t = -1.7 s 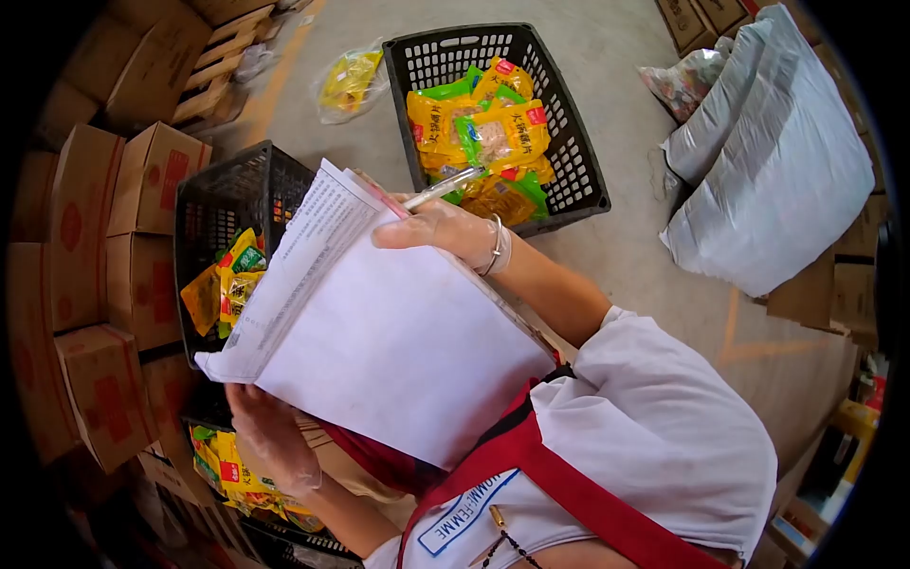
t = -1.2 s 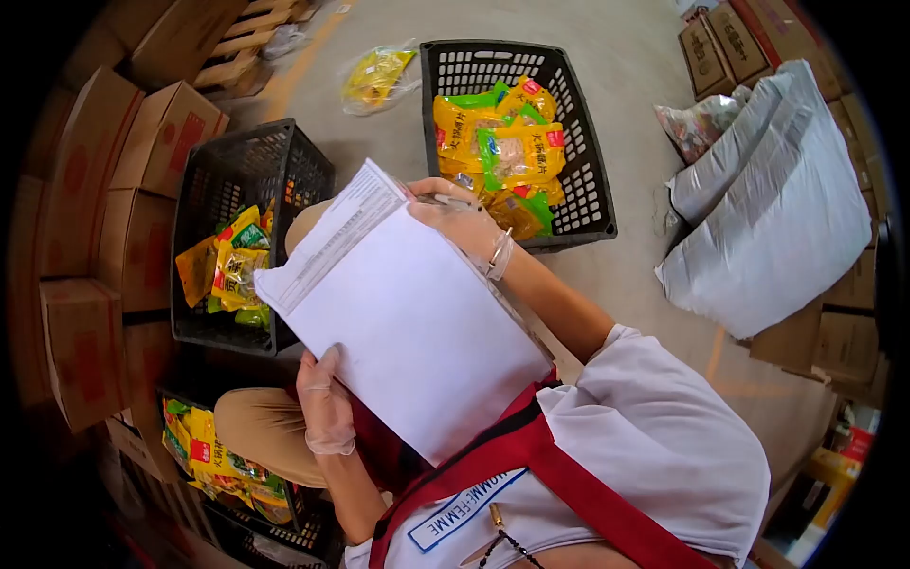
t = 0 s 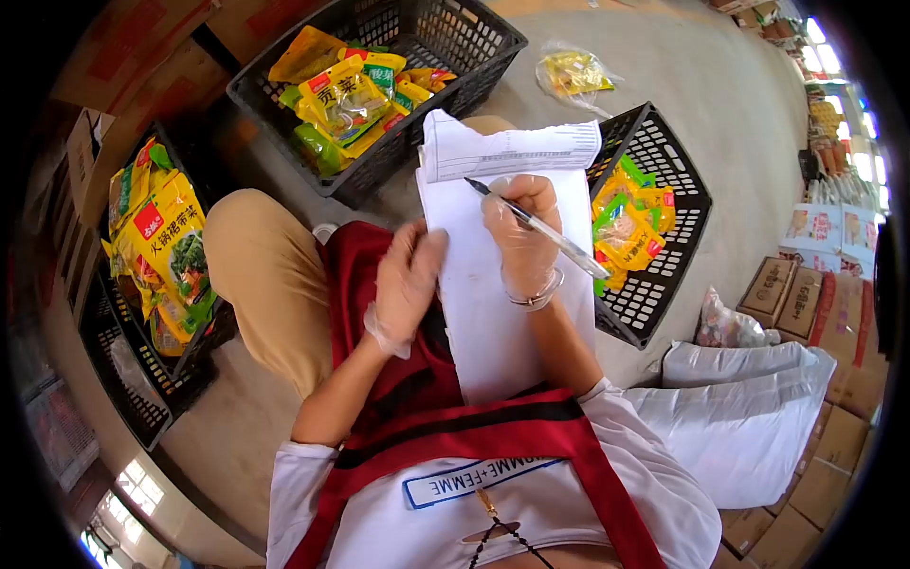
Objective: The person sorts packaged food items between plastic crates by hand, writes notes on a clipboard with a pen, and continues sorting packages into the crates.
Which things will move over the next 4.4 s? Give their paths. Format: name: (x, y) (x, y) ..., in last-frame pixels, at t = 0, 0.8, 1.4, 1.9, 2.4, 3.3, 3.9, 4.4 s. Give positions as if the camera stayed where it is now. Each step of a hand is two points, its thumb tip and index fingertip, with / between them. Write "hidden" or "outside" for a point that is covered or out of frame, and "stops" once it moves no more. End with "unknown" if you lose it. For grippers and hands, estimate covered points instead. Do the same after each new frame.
clipboard with white papers: (509, 256) (504, 246) (497, 245) (493, 245) stops
clear pen with black tip: (537, 228) (514, 227) (505, 226) stops
left hand: (439, 234)/(440, 225) (437, 209)/(437, 185) (438, 217)/(433, 186) stops
right hand: (482, 201)/(503, 187) (459, 194)/(473, 190) (454, 192)/(466, 188) stops

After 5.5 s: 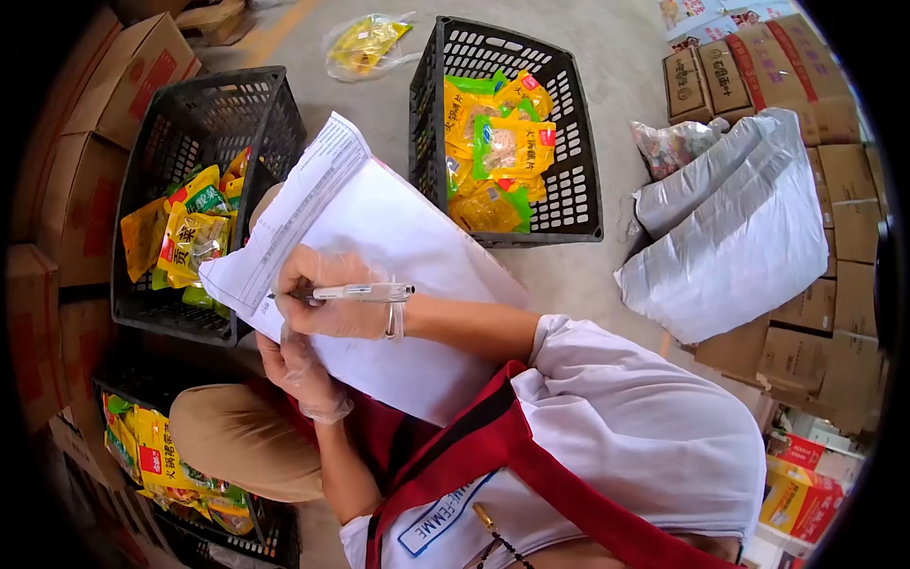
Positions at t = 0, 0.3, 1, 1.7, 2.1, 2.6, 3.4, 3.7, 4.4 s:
clipboard with white papers: (367, 277) (348, 287) (344, 309) stops

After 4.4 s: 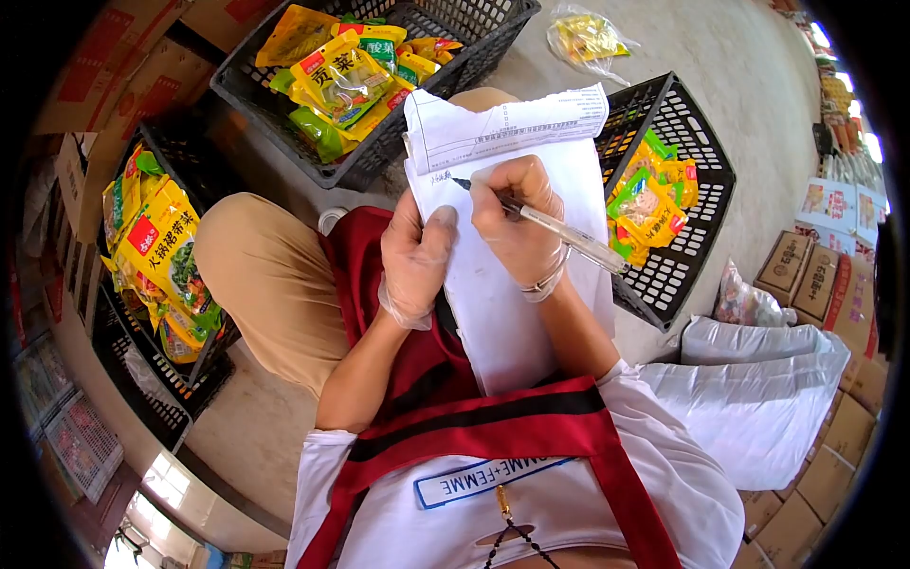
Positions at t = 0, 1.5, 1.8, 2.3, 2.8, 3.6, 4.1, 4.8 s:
clear pen with black tip: (540, 223) (545, 217) (544, 220) (548, 217) (553, 216) (556, 219) (550, 215) (579, 211)
left hand: (445, 210)/(439, 177) (445, 213)/(441, 180) (443, 213)/(439, 179) (447, 212)/(442, 177) (446, 212)/(442, 177) (445, 214)/(437, 177) (446, 213)/(438, 176) (462, 218)/(455, 189)
right hand: (474, 187)/(493, 181) (484, 182)/(499, 179) (484, 183)/(499, 180) (487, 177)/(501, 178) (493, 179)/(509, 176) (493, 181)/(516, 179) (491, 181)/(513, 178) (526, 174)/(538, 175)

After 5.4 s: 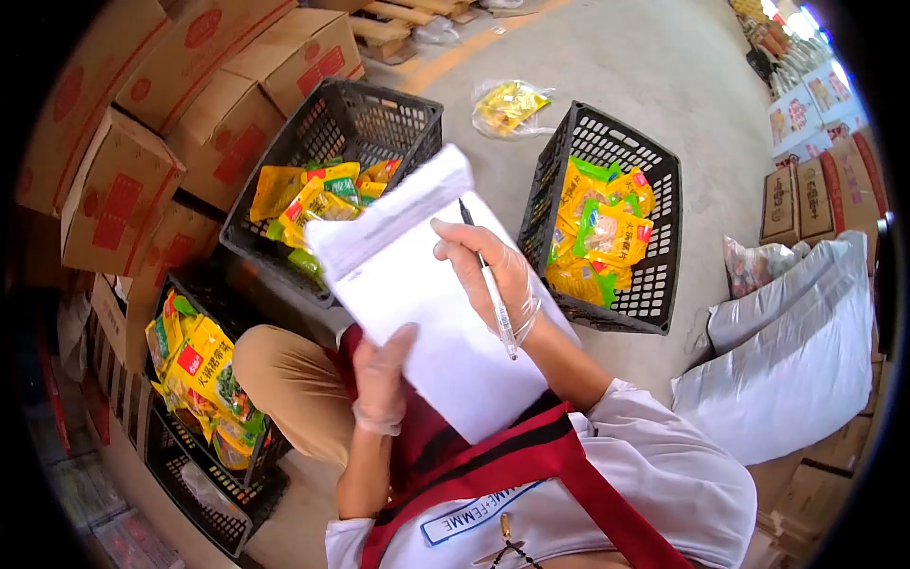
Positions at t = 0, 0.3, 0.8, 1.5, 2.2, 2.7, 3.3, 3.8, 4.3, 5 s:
clipboard with white papers: (438, 296) (308, 316) (226, 499) (271, 485) (247, 473) (235, 445) (241, 448) (231, 454) (224, 440) (224, 440)
clear pen with black tip: (488, 279) (434, 285) (225, 338) (252, 476) (243, 499) (225, 471) (229, 470) (220, 471) hidden hidden
left hand: (408, 330)/(405, 308) (259, 382)/(248, 348) (229, 545)/(220, 521) (266, 525)/(263, 504) (255, 514)/(251, 500) (234, 486)/(235, 474) (236, 484)/(244, 485) (231, 494)/(242, 486) (175, 356)/(179, 347) (284, 214)/(292, 215)
right hand: (452, 255)/(443, 231) (416, 251)/(400, 227) (166, 408)/(130, 405) (241, 497)/(227, 490) (212, 320)/(211, 305) (323, 214)/(329, 205) (335, 221)/(339, 211) (353, 186)/(361, 180) (355, 172)/(365, 175) (306, 206)/(315, 201)

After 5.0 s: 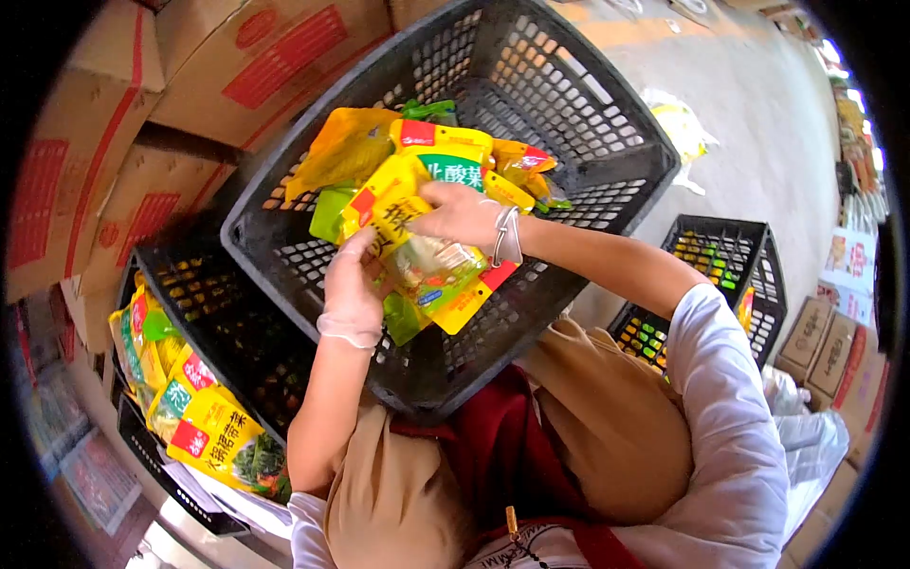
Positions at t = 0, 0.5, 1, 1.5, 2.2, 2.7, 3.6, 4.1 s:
yellow gongcai vegetable pouch: (409, 232) (241, 244) (207, 324) (219, 331) (232, 314) (264, 286) (342, 283) (637, 428)
yellow and green sauerkraut pouch: (472, 292) (472, 292) (424, 247) (414, 267) (412, 203) (607, 316) (762, 432) (735, 389)
left hand: (365, 227)/(374, 220) (218, 281)/(236, 224) (216, 298)/(219, 296) (235, 302)/(242, 292) (234, 312)/(248, 265) (220, 296)/(258, 238) (313, 293)/(330, 250) (646, 481)/(619, 394)
right hand: (413, 224)/(424, 207) (430, 112)/(443, 134) (449, 250)/(480, 218) (424, 270)/(445, 261) (429, 201)/(434, 197) (442, 190)/(439, 195) (774, 439)/(770, 434) (730, 429)/(741, 414)

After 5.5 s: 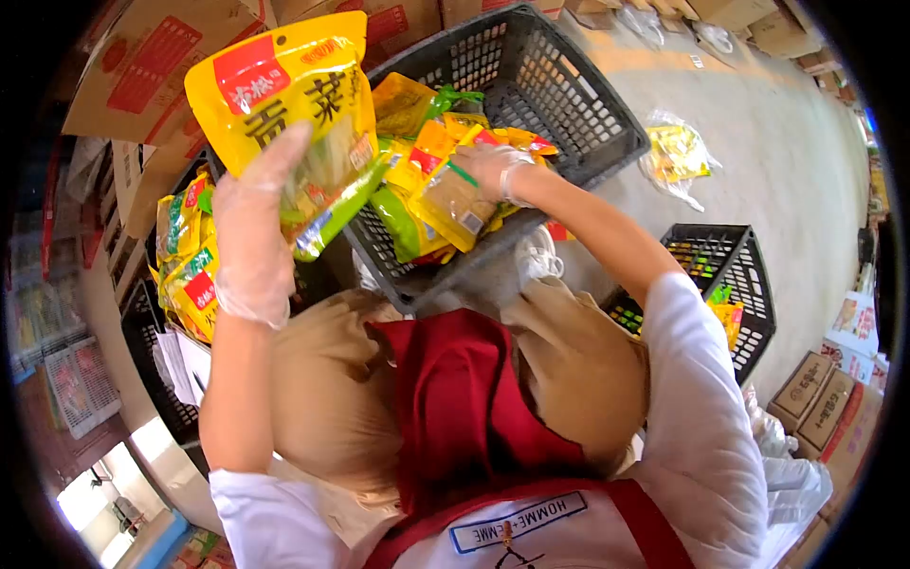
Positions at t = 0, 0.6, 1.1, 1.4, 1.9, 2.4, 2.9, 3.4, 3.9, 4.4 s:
yellow gongcai vegetable pouch: (291, 128) (279, 129) (303, 147) (297, 145) (265, 149) (266, 150) (271, 152) (345, 157) (368, 128) (367, 186)
yellow and green sauerkraut pouch: (462, 192) (506, 162) (713, 366) (638, 327) hidden hidden hidden hidden hidden hidden
green and yellow seaweed pouch: (407, 225) (407, 225) (407, 225) (407, 225) (390, 206) (499, 160) (542, 92) (517, 105) stops
orange-yellow konjac noodle pouch: (429, 154) (429, 154) (429, 154) (429, 154) (429, 154) (429, 154) (429, 154) (460, 149) (415, 100) (378, 135)
left hand: (301, 131)/(306, 119) (290, 133)/(294, 123) (306, 144)/(315, 132) (303, 152)/(307, 135) (264, 164)/(264, 155) (264, 160)/(271, 150) (272, 160)/(270, 152) (337, 156)/(344, 146) (366, 152)/(369, 136) (366, 146)/(365, 137)
right hand: (477, 186)/(458, 157) (516, 173)/(516, 163) (753, 348)/(763, 335) (548, 195)/(539, 161) (411, 214)/(391, 181) (519, 132)/(520, 117) (556, 70)/(553, 52) (468, 139)/(474, 127) (428, 78)/(424, 89) (376, 80)/(368, 100)

